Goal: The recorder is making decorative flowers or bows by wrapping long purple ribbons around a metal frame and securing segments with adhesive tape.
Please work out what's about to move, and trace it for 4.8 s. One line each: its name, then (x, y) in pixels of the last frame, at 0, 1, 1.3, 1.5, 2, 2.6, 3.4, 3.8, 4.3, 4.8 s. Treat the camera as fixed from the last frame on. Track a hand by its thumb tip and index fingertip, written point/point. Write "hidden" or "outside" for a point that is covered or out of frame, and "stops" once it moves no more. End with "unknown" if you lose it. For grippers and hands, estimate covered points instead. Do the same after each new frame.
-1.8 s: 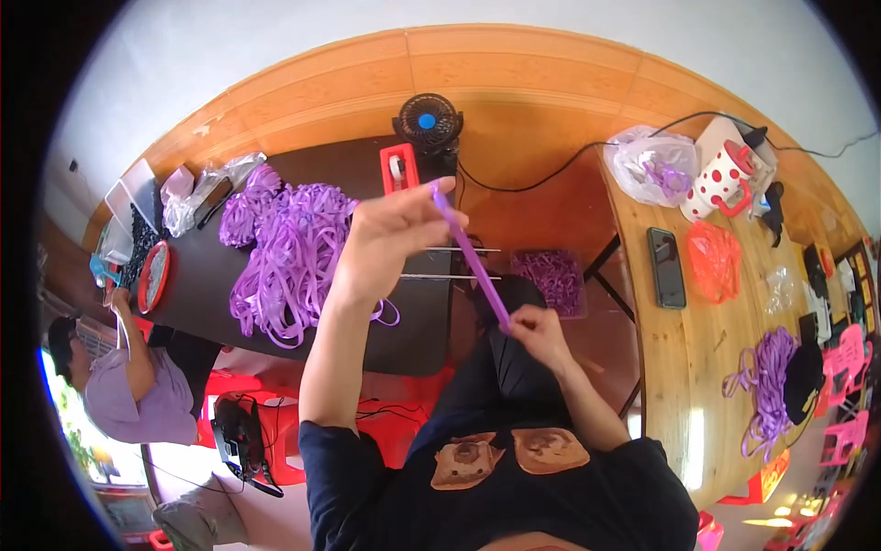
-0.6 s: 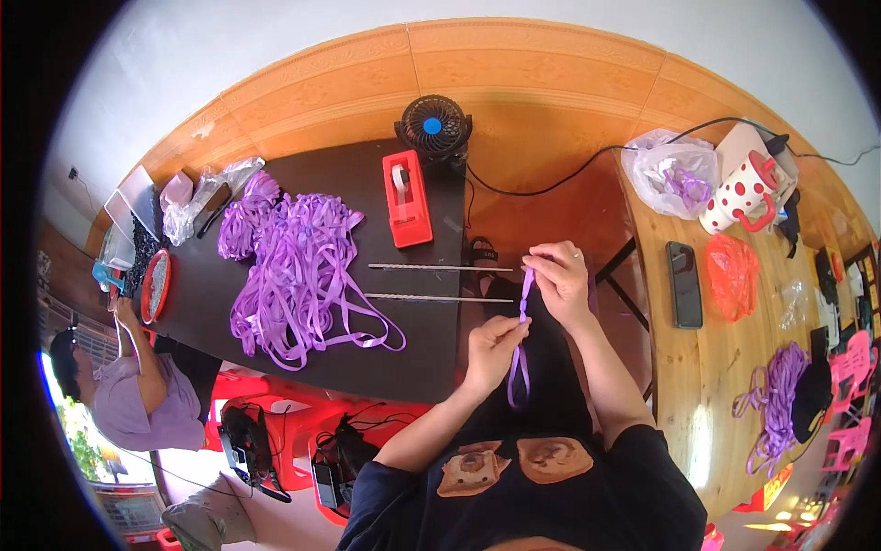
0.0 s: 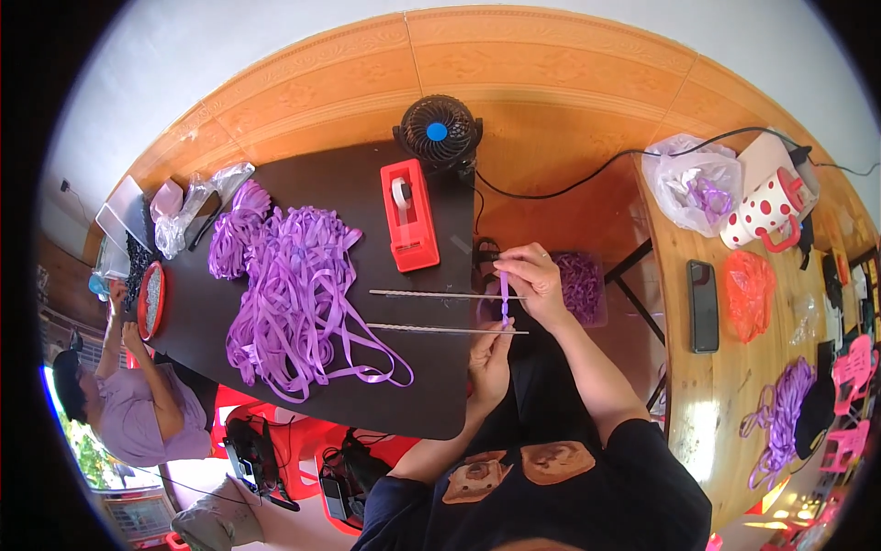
purple ribbon loop: (505, 303) (500, 367) (498, 371) (499, 370) (499, 369) (504, 374) (507, 369) (506, 260) (505, 289) (507, 307)
left hand: (509, 333)/(511, 323) (500, 432)/(508, 427) (499, 422)/(503, 412) (500, 421)/(497, 410) (497, 418)/(497, 414) (502, 434)/(502, 428) (487, 412)/(505, 409) (514, 374)/(524, 367) (509, 315)/(489, 289) (506, 316)/(513, 309)
right hand: (503, 275)/(499, 267) (494, 421)/(493, 429) (491, 452)/(488, 453) (492, 457)/(491, 455) (493, 459)/(494, 457) (512, 396)/(505, 383) (516, 386)/(513, 374) (508, 233)/(499, 245) (500, 280)/(497, 289) (501, 316)/(493, 319)

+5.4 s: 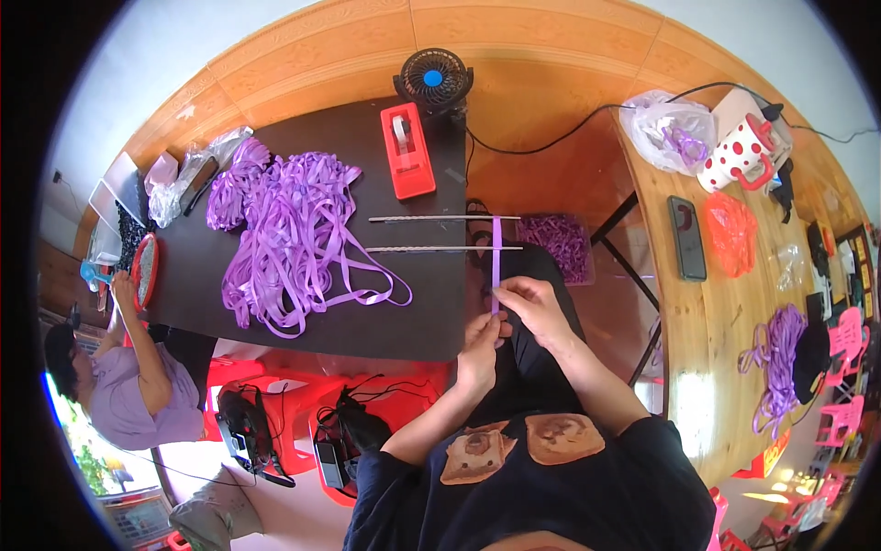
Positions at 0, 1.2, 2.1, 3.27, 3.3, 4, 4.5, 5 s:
purple ribbon loop: (497, 269) (499, 280) (499, 231) (493, 241) (493, 241) (493, 242) (498, 247) hidden
left hand: (492, 319)/(502, 316) (499, 352)/(505, 351) (494, 250)/(484, 233) (487, 257)/(497, 253) (486, 258)/(497, 255) (453, 243)/(502, 250) (457, 250)/(510, 253) (462, 244)/(514, 247)
right hand: (500, 293)/(495, 296) (504, 329)/(497, 313) (489, 216)/(489, 219) (496, 273)/(490, 274) (496, 273)/(490, 274) (531, 266)/(522, 265) (437, 163)/(436, 169) (407, 155)/(409, 162)

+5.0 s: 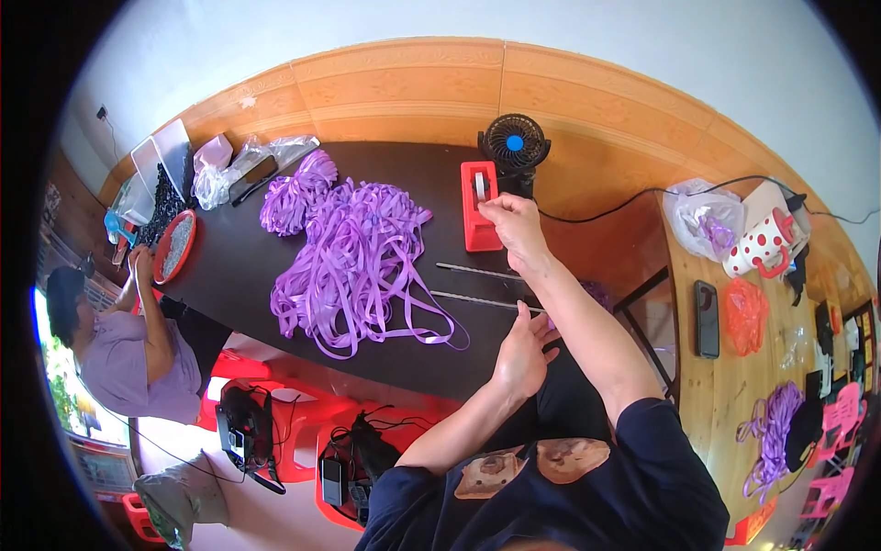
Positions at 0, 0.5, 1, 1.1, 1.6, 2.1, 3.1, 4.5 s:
piece of clear tape: hidden (485, 231) (487, 235) (487, 235) (534, 273) hidden hidden hidden
left hand: (519, 302)/(560, 311) (520, 309)/(549, 302) (519, 306)/(553, 304) (518, 305)/(558, 310) (516, 305)/(557, 313) (515, 309)/(553, 314) (520, 312)/(554, 315) (523, 320)/(552, 320)
right hand: (479, 209)/(480, 216) (484, 244)/(485, 250) (486, 246)/(489, 251) (485, 246)/(490, 251) (540, 262)/(544, 265) (555, 305)/(563, 308) (547, 303)/(557, 303) (540, 306)/(529, 309)

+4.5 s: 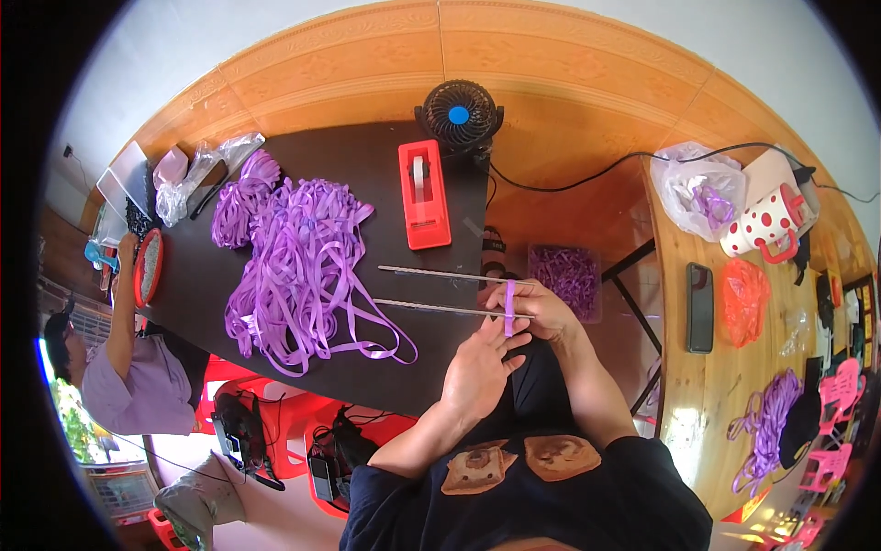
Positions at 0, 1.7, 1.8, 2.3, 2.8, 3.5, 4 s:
purple ribbon loop: (509, 309) (508, 305) (506, 305) (507, 303) (576, 299) hidden hidden
left hand: (479, 324)/(516, 318) (478, 317)/(517, 313) (478, 317)/(516, 315) (481, 316)/(517, 311) (470, 384)/(492, 362) (409, 358)/(402, 352) (411, 360)/(406, 356)
right hand: (503, 301)/(491, 304) (514, 293)/(503, 261) (505, 298)/(490, 266) (530, 279)/(520, 259) (584, 267)/(575, 258) (557, 420)/(548, 410) outside

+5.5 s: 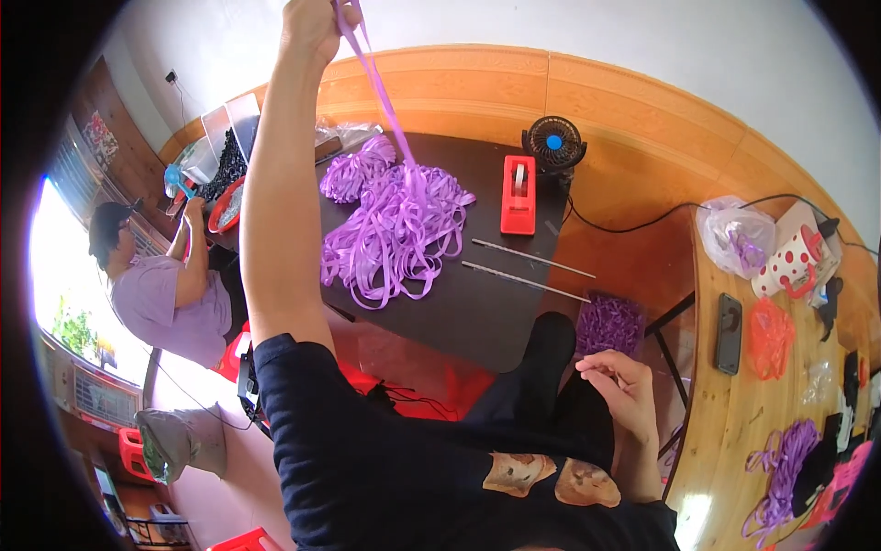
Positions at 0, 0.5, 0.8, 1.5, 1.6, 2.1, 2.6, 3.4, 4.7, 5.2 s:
purple ribbon loop: (383, 96) (396, 80) (384, 130) (555, 298) (558, 304) (558, 292) (527, 290) (511, 298) (590, 358) (602, 372)
left hand: outside outside (355, 2)/(372, 12) (451, 248)/(451, 220) (450, 285)/(453, 269) (385, 249)/(395, 237) (420, 253)/(425, 246) (374, 200)/(380, 206) (593, 366)/(601, 354) (597, 383)/(606, 378)
right hand: (591, 375)/(585, 364) (448, 225)/(468, 170) (453, 238)/(449, 239) (639, 330)/(624, 333) (646, 336)/(631, 339) (668, 337)/(649, 341) (599, 346)/(585, 348) (649, 350)/(641, 347) (595, 345)/(584, 366) (608, 376)/(601, 367)

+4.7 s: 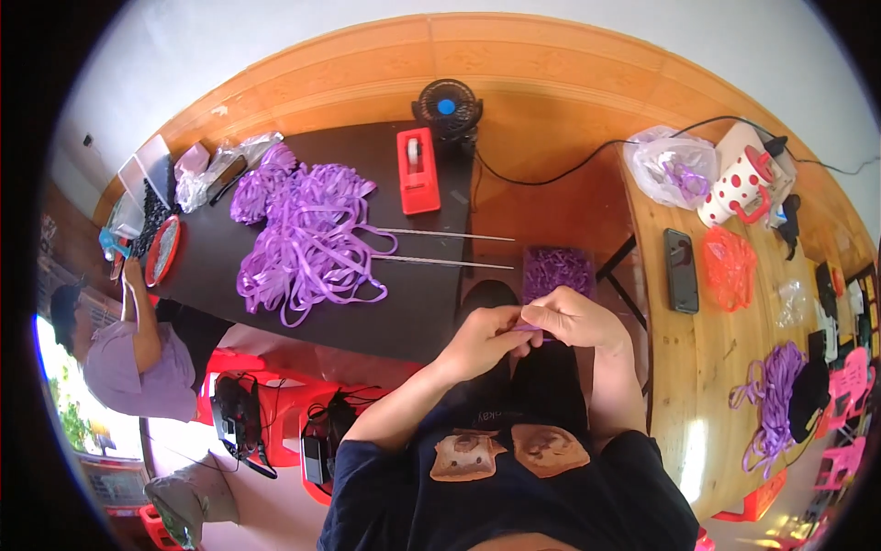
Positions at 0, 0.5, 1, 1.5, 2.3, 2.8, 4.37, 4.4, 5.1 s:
purple ribbon loop: (526, 328) (546, 339) (533, 326) (512, 256) (499, 281) (489, 300) (489, 325) (490, 326) (494, 320)
left hand: (532, 336)/(540, 321) (543, 352)/(553, 343) (531, 331)/(541, 335) (510, 275)/(520, 267) (503, 319)/(510, 313) (483, 368)/(494, 364) (489, 341)/(491, 333) (487, 335)/(493, 326) (494, 283)/(504, 276)
right hand: (527, 315)/(522, 338) (553, 343)/(542, 335) (556, 308)/(554, 303) (527, 238)/(521, 227) (489, 274)/(487, 271) (490, 341)/(491, 345) (483, 415)/(483, 411) (483, 416)/(482, 411) (486, 407)/(484, 409)

